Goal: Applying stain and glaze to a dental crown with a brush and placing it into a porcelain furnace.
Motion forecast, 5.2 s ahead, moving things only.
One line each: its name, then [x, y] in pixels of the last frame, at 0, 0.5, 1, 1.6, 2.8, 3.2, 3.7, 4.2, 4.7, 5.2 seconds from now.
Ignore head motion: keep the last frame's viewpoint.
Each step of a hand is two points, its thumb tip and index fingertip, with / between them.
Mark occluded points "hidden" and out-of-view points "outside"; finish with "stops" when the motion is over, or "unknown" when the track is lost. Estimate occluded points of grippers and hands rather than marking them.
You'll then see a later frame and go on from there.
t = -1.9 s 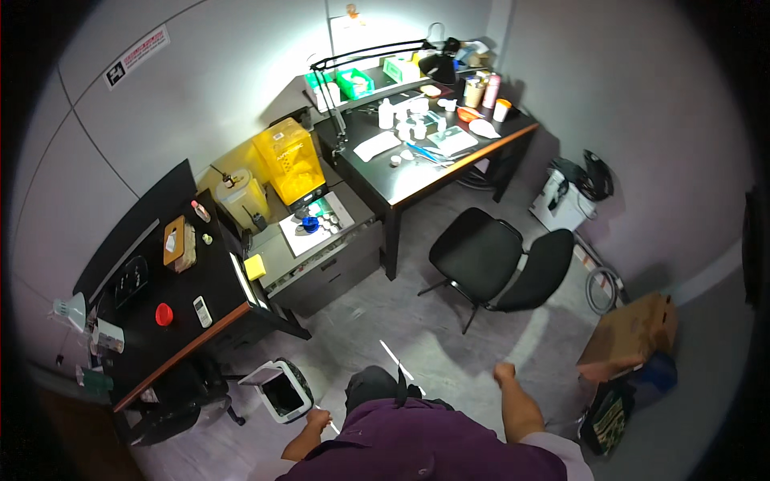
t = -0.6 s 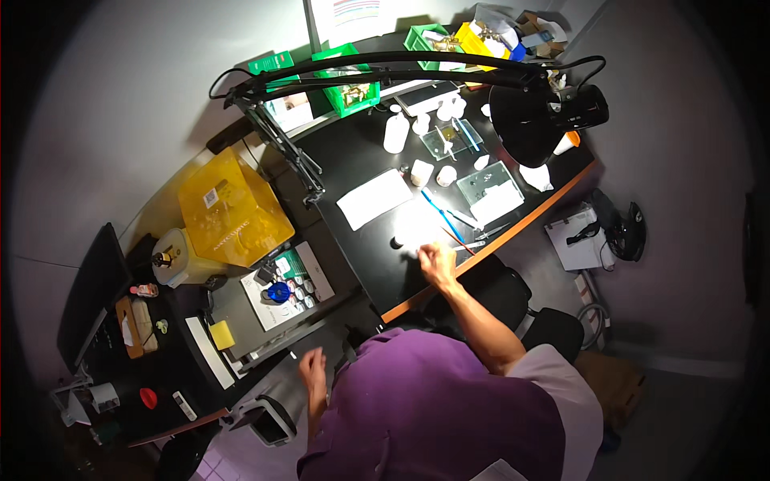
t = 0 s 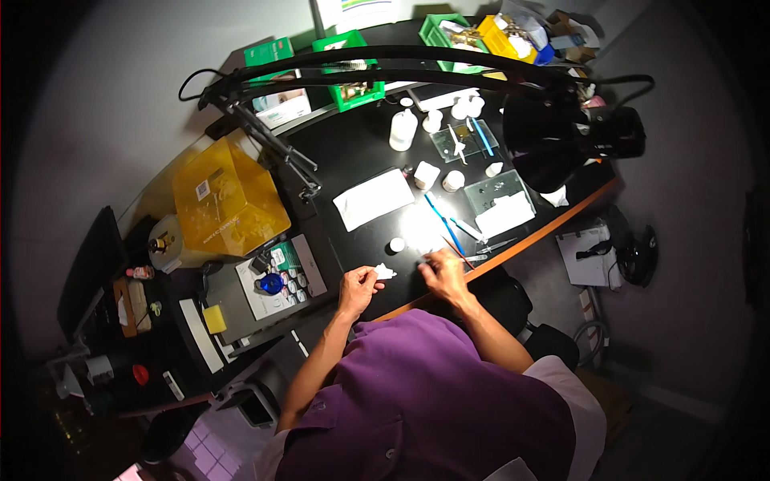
crumpled white tissue: [384, 272] [378, 271] [376, 268] [373, 267] [357, 312] [359, 289] [360, 268] [408, 280] [410, 282] [377, 310]
thin red-handled brush: [458, 253] [448, 228] [388, 277] [388, 278] [443, 307] [565, 256] [579, 103] hidden hidden hidden
left hand: [377, 270]/[384, 273] [370, 270]/[377, 272] [369, 269]/[375, 270] [365, 268]/[370, 268] [349, 308]/[354, 309] [349, 284]/[355, 286] [345, 277]/[347, 274] [388, 279]/[390, 275] [399, 281]/[403, 283] [368, 308]/[372, 311]
right hand: [424, 268]/[425, 258] [444, 238]/[446, 236] [397, 280]/[399, 276] [396, 282]/[397, 277] [449, 316]/[452, 308] [578, 244]/[577, 248] [573, 102]/[574, 101] [579, 126]/[580, 125] [498, 217]/[497, 212] [462, 225]/[463, 222]

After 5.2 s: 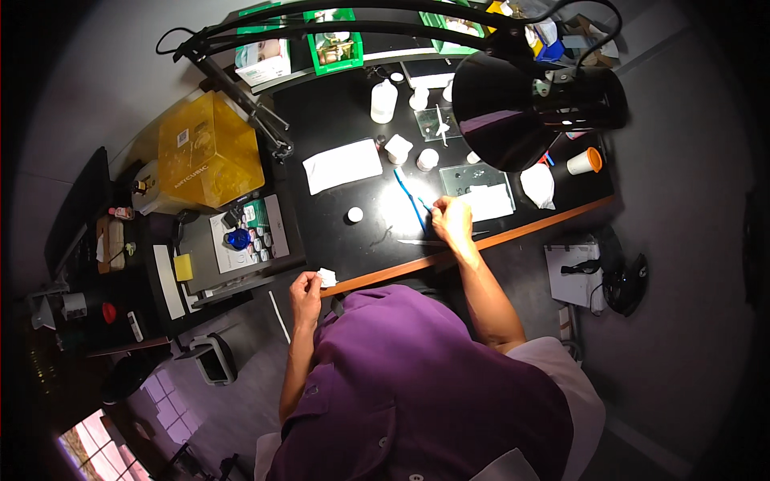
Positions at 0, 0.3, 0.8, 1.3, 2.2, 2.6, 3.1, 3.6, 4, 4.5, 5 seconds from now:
crumpled white tissue: [326, 278] [326, 279] [324, 282] [325, 274] [321, 280] [320, 281] [316, 288] [317, 289] [314, 288] [319, 285] [312, 291]
blue brush pen: [411, 201] [404, 187] [434, 202] [427, 178] [416, 159] [405, 160] [379, 162] stops
white syringe with blue tip: [428, 204] [428, 205] [428, 206] [419, 179] [416, 162] [405, 156] [385, 147] stops
round white jar: [427, 159] [427, 159] [427, 159] [427, 159] [437, 144] stops
white jar with square top: [397, 149] [397, 149] [397, 149] [397, 149] [397, 149] [398, 148] [407, 118] [407, 106] stops
small white-lidded jar: [355, 214] [355, 214] [355, 214] [355, 214] [355, 214] [355, 214] [355, 214] [355, 214] [355, 214] [355, 214] [400, 155]
left hand: [319, 274]/[323, 278] [318, 274]/[322, 279] [316, 277]/[320, 281] [317, 269]/[321, 274] [313, 277]/[316, 282] [312, 279]/[316, 283] [307, 286]/[311, 291] [308, 287]/[312, 291] [306, 286]/[310, 290] [309, 283]/[314, 288] [303, 289]/[308, 294]
right hand: [432, 207]/[435, 204] [414, 201]/[420, 199] [442, 220]/[448, 213] [428, 188]/[437, 190] [435, 170]/[441, 163] [401, 154]/[408, 142] [409, 126]/[417, 114] [410, 111]/[417, 97] [444, 158]/[450, 158] [406, 178]/[406, 171] [397, 158]/[401, 146]

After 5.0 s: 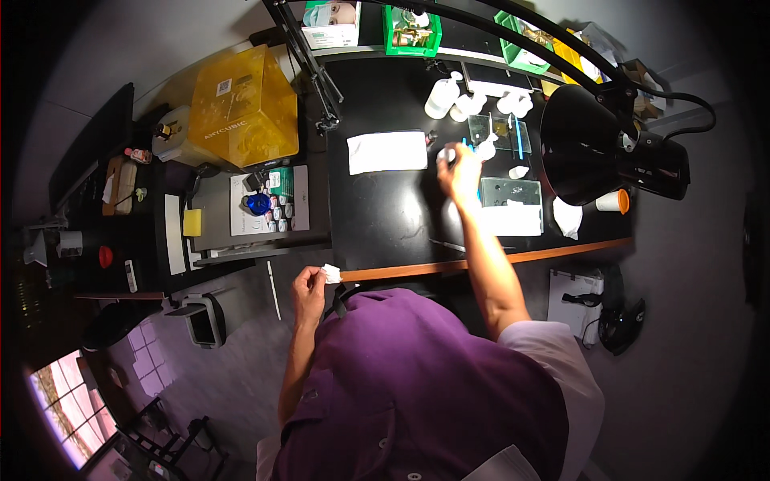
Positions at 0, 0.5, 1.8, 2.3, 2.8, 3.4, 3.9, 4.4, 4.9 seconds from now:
crumpled white tissue: [331, 274] [335, 275] [330, 279] [325, 279] [326, 280] [327, 279] [316, 280] [337, 271] [337, 276]
white jar with square top: [462, 107] [462, 107] [462, 107] [461, 108] [467, 108] [364, 110] stops
small white-lidded jar: [448, 155] [410, 109] hidden [393, 118] stops
left hand: [322, 270]/[325, 275] [324, 274]/[327, 279] [321, 276]/[325, 280] [316, 277]/[320, 279] [318, 277]/[321, 281] [317, 276]/[321, 279] [307, 276]/[312, 280] [330, 266]/[332, 271] [328, 272]/[330, 277]
right hand: [442, 157]/[450, 147] [410, 115]/[414, 105] [393, 115]/[397, 110] [464, 110]/[472, 102] [465, 110]/[476, 105] [366, 117]/[370, 102] [457, 159]/[466, 158] stops

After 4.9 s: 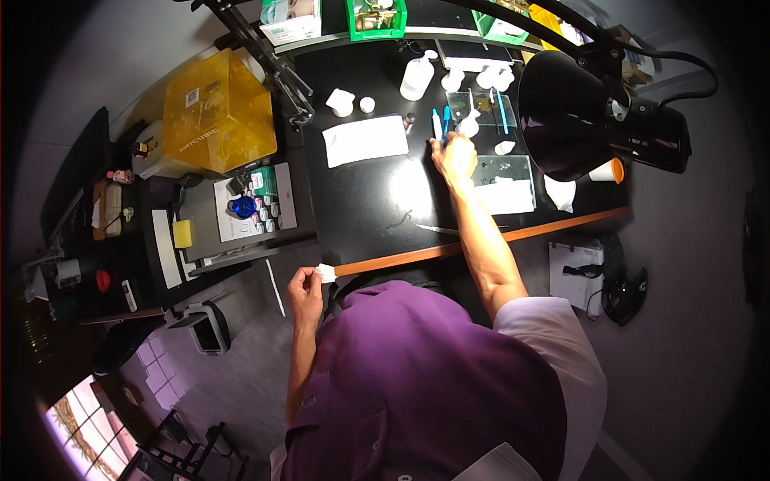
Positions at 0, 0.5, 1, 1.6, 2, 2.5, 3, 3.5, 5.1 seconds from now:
crumpled white tissue: [326, 273] [329, 263] [333, 266] [330, 266] [338, 258] [344, 270] [397, 253] [496, 219] [461, 230]
silver metal spatula: [439, 230] [436, 229] [425, 141] [426, 134] stops
dark metal tweezers: [483, 228] [483, 228] [483, 228] [473, 227] [443, 203] [422, 149] [424, 156] stops
left hand: [317, 269]/[320, 274] [321, 259]/[324, 263] [325, 261]/[327, 265] [320, 261]/[323, 266] [331, 253]/[333, 257] [336, 265]/[338, 269] [392, 254]/[395, 253] [356, 268]/[360, 262] [305, 285]/[308, 278]
right hand: [435, 141]/[448, 138] [453, 230]/[455, 228] [431, 156]/[437, 158] [491, 224]/[493, 219] [456, 212]/[460, 213] [415, 178]/[419, 176] [411, 256]/[410, 249] [496, 222]/[496, 225] [459, 231]/[461, 232]

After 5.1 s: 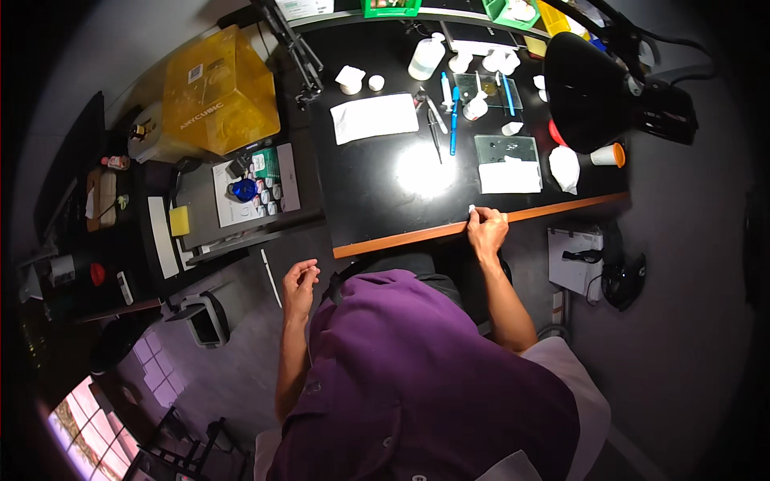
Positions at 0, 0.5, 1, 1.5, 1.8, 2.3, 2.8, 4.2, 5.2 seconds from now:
crumpled white tissue: [472, 209] [313, 251] [340, 225] [368, 198] [385, 183] [359, 214] [330, 249] [334, 239] [323, 263]
left hand: [313, 266]/[315, 259] [304, 271]/[304, 264] [293, 293]/[292, 289] [294, 307]/[292, 302] [297, 300]/[294, 296] [292, 299]/[288, 293] [309, 263]/[308, 254] [336, 241]/[330, 242] [315, 264]/[324, 270]
right hand: [470, 210]/[471, 212] [323, 252]/[323, 250] [439, 186]/[439, 184] [420, 179]/[419, 177] [395, 194]/[392, 192] [373, 156]/[372, 160] [339, 246]/[337, 249] [349, 246]/[340, 247] [343, 250]/[340, 253]

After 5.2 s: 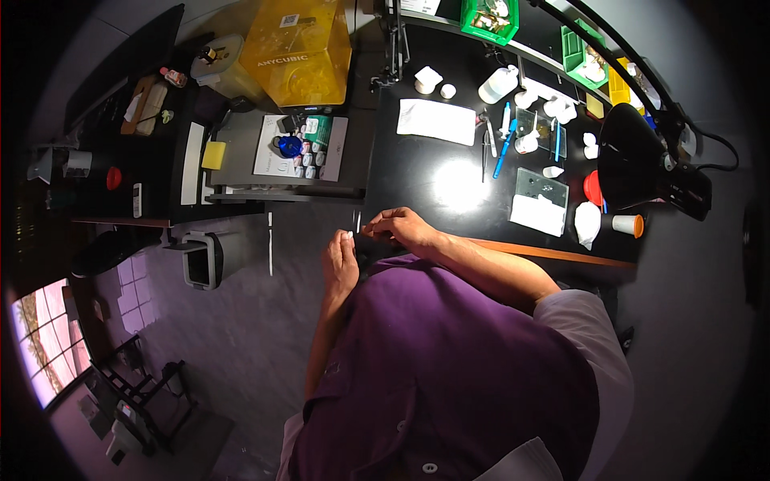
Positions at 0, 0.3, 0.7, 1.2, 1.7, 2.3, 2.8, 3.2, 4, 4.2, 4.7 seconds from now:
left hand: [342, 234]/[347, 242] [289, 244]/[291, 252] [251, 276]/[256, 274] [206, 264]/[212, 266] [339, 269]/[357, 273] [291, 209]/[312, 258] [335, 231]/[360, 285] [448, 214]/[455, 253] [422, 255]/[418, 253] [414, 254]/[401, 253] [421, 239]/[408, 232]
right hand: [373, 229]/[369, 231] [316, 231]/[311, 233] [332, 236]/[326, 237] [328, 225]/[324, 225] [332, 228]/[306, 269] [323, 255]/[305, 255] [369, 296]/[350, 263] [456, 249]/[440, 246] [487, 226]/[488, 220] [471, 242]/[478, 242] [469, 230]/[475, 238]

